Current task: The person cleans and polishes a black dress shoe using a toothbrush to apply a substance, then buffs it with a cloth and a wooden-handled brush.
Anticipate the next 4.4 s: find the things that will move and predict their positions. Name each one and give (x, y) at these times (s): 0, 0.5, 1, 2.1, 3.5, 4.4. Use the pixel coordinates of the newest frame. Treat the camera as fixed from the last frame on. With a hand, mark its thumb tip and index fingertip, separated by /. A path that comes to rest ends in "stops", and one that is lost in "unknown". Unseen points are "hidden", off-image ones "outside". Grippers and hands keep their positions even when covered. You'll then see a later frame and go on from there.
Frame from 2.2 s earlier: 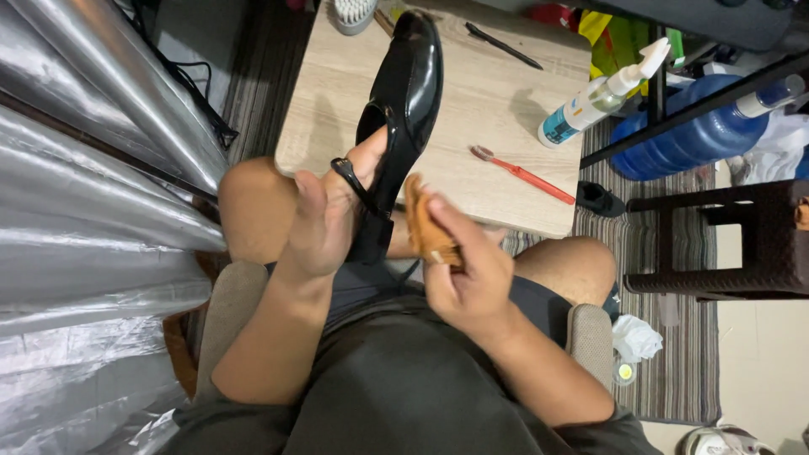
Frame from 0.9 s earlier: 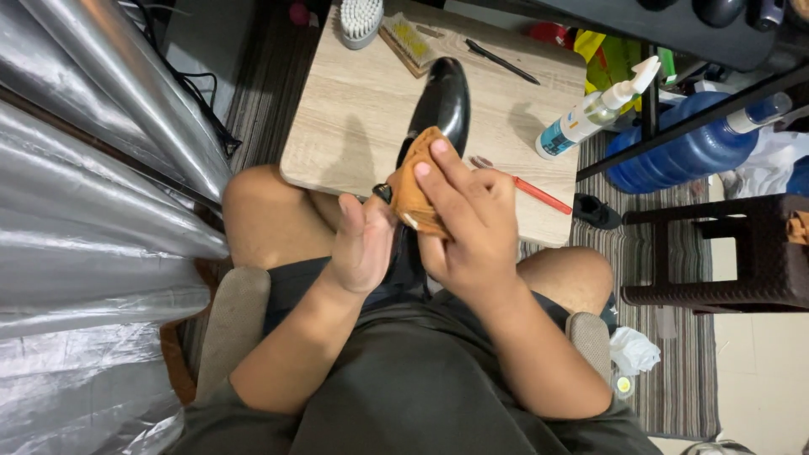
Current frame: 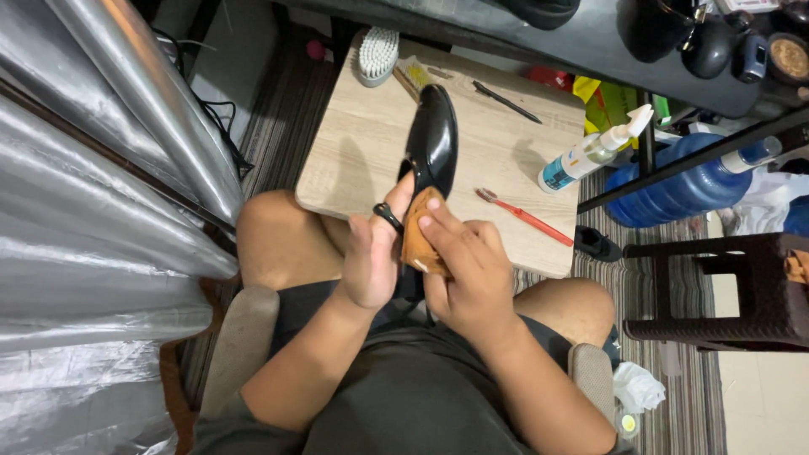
black strapped dress shoe: (427, 164) (452, 158) (433, 171) (460, 158) (457, 187) (409, 160)
orange-brown cloth: (421, 234) (439, 218) (455, 244) (449, 217) (480, 232) (489, 226)
left hand: (344, 215)/(422, 164) (377, 215)/(456, 177) (345, 201)/(441, 150) (384, 197)/(466, 164) (374, 197)/(468, 165) (428, 207)/(421, 173)
right hand: (430, 245)/(420, 217) (453, 233)/(440, 204) (465, 260)/(451, 231) (459, 228)/(451, 198) (491, 248)/(479, 221) (506, 226)/(506, 200)

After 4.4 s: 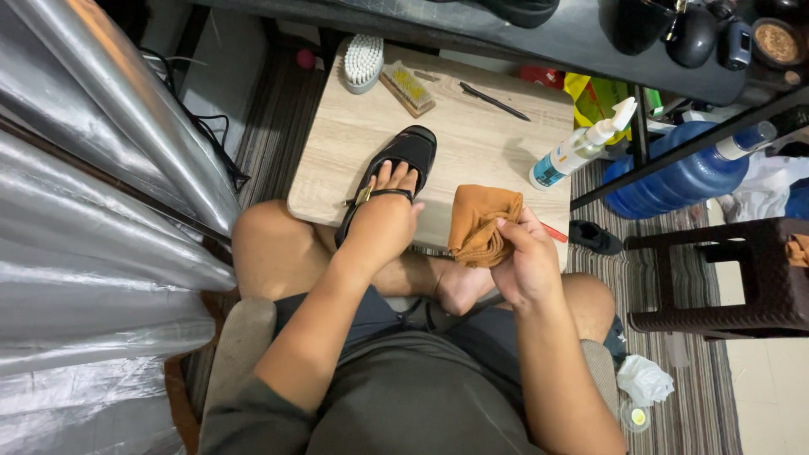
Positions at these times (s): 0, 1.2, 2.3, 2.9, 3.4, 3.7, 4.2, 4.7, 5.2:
black strapped dress shoe: (397, 162) (391, 188) stops
orange-brown cloth: (482, 224) (485, 235) (475, 257) (465, 259) (462, 278) (476, 279) (480, 287) (489, 267) (480, 259)
left hand: (420, 208)/(411, 174) (497, 288)/(489, 208) (452, 243)/(458, 216) (458, 245)/(464, 207) (452, 247)/(460, 218) (469, 254)/(457, 201) (484, 300)/(483, 270) (484, 269)/(471, 245) (465, 257)/(449, 256)
right hand: (498, 222)/(497, 197) (498, 211)/(494, 208) (505, 225)/(500, 225) (516, 235)/(502, 220) (489, 288)/(483, 285) (486, 290)/(481, 278) (488, 289)/(486, 268) (492, 265)/(501, 260) (478, 247)/(484, 236)

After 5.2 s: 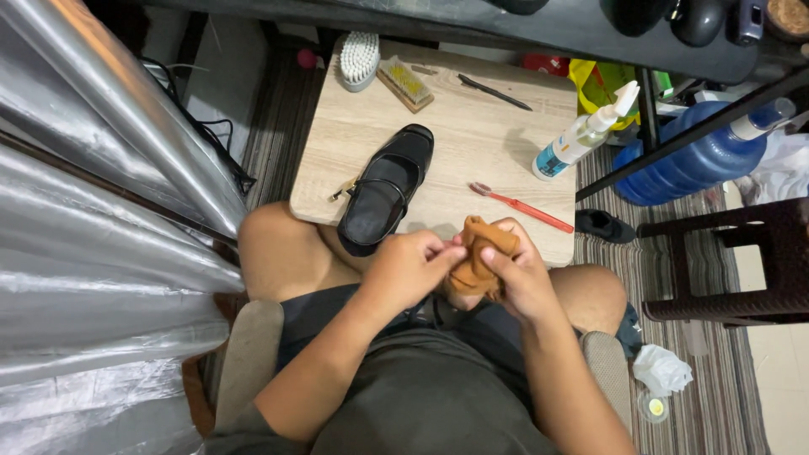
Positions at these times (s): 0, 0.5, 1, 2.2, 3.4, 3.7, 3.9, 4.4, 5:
black strapped dress shoe: (386, 188) (391, 183) (394, 176) (412, 226) (417, 244) (429, 234) (422, 236) (419, 224) (423, 226)
orange-brown cloth: (479, 257) (471, 252) (469, 250) (440, 225) (436, 254) (477, 214) (449, 229) (426, 281) (435, 279)
left hand: (465, 254)/(449, 254) (413, 231)/(391, 199) (415, 204)/(408, 194) (411, 206)/(410, 226) (407, 198)/(400, 238) (417, 192)/(405, 244) (419, 198)/(393, 246) (403, 196)/(418, 219) (398, 201)/(428, 216)
right hand: (475, 244)/(482, 233) (475, 245)/(469, 218) (467, 245)/(467, 219) (450, 238)/(440, 206) (436, 265)/(426, 237) (474, 226)/(474, 195) (455, 241)/(448, 209) (425, 293)/(409, 271) (432, 287)/(418, 269)

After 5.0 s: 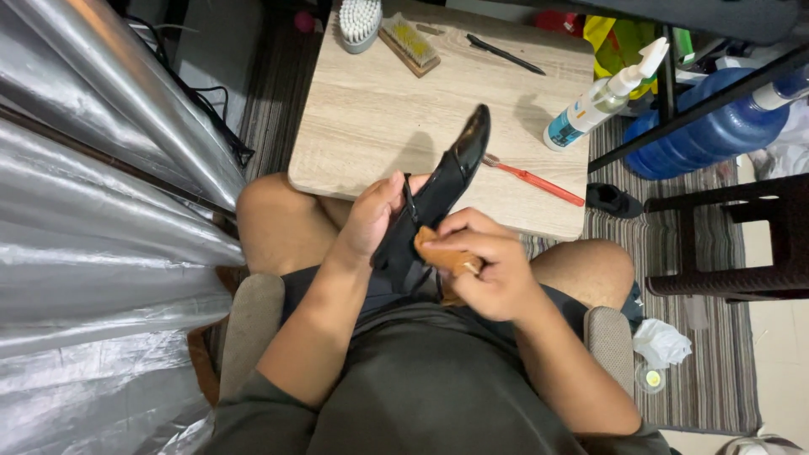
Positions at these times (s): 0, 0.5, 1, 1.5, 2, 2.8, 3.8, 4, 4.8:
black strapped dress shoe: (434, 200) (436, 194) (436, 193) (439, 191) (436, 196) (443, 198) (451, 196) (447, 201) (470, 201)
orange-brown cloth: (444, 255) (418, 239) (475, 251) (444, 264) (442, 271) (449, 264) (440, 265) (472, 221) (503, 273)
left hand: (405, 173)/(437, 189) (391, 159)/(450, 179) (426, 198)/(449, 173) (413, 198)/(433, 189) (407, 183)/(450, 181) (415, 190)/(429, 201) (433, 187)/(433, 216) (427, 187)/(431, 213) (443, 219)/(472, 201)
right hand: (440, 264)/(426, 245) (429, 253)/(408, 225) (474, 270)/(481, 183) (449, 277)/(433, 203) (450, 286)/(420, 218) (449, 269)/(428, 253) (444, 270)/(423, 256) (478, 229)/(465, 205) (489, 277)/(478, 222)

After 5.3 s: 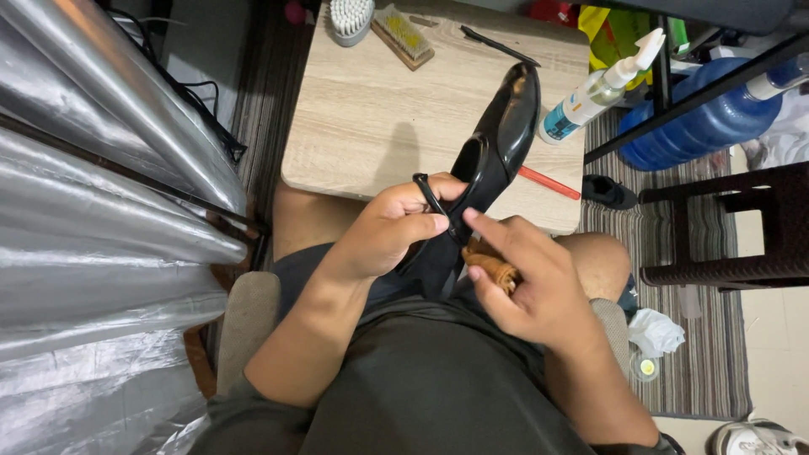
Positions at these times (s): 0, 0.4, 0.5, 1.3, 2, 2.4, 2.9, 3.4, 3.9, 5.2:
black strapped dress shoe: (480, 181) (477, 181) (468, 191) (481, 205) (477, 193) (464, 193) (432, 182) (430, 198) (432, 194) (436, 190)
orange-brown cloth: (492, 267) (488, 265) (503, 260) (509, 210) (475, 238) (458, 240) (432, 224) (443, 208) (448, 236) (482, 240)
left hand: (450, 225)/(472, 195) (449, 221)/(468, 185) (452, 221)/(469, 188) (456, 217)/(470, 187) (441, 202)/(460, 175) (429, 203)/(446, 177) (402, 202)/(416, 176) (409, 206)/(424, 179) (404, 203)/(418, 175) (395, 188)/(422, 163)
right hand: (474, 271)/(467, 219) (472, 262)/(463, 220) (480, 258)/(470, 225) (509, 201)/(513, 189) (470, 240)/(466, 221) (458, 239)/(452, 221) (435, 238)/(426, 213) (449, 213)/(439, 193) (442, 241)/(433, 224) (472, 235)/(464, 217)

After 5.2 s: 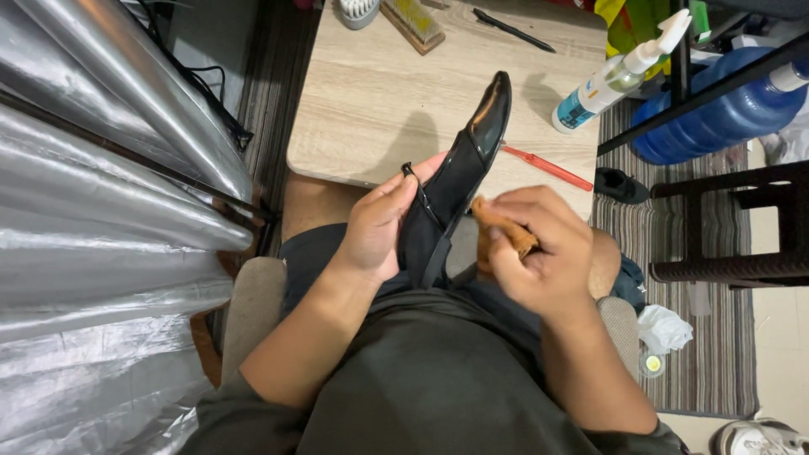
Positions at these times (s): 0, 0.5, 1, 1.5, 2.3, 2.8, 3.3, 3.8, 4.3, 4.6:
black strapped dress shoe: (453, 181) (447, 184) (402, 108) (392, 119) (396, 127) (427, 147) stops
orange-brown cloth: (501, 233) (462, 253) (488, 196) (462, 186) (471, 90) stops
white spray bottle with blue label: (608, 85) (608, 85) (608, 85) (608, 85) (608, 85) (607, 90) (604, 159) (483, 272) (487, 267) (581, 141)
left hand: (411, 178)/(438, 152) (406, 184)/(431, 161) (413, 154)/(424, 121) (412, 175)/(395, 167) (401, 160)/(396, 178) (412, 176)/(422, 181) (421, 185)/(431, 172) (419, 182)/(427, 173) (424, 184)/(432, 174) (416, 182)/(425, 171)
right hand: (491, 227)/(484, 208) (454, 255)/(435, 236) (479, 194)/(478, 176) (457, 197)/(455, 168) (547, 88)/(555, 66) (613, 69)/(681, 34) (616, 122)/(618, 88) (468, 234)/(453, 219) (470, 229)/(459, 212) (584, 117)/(603, 86)

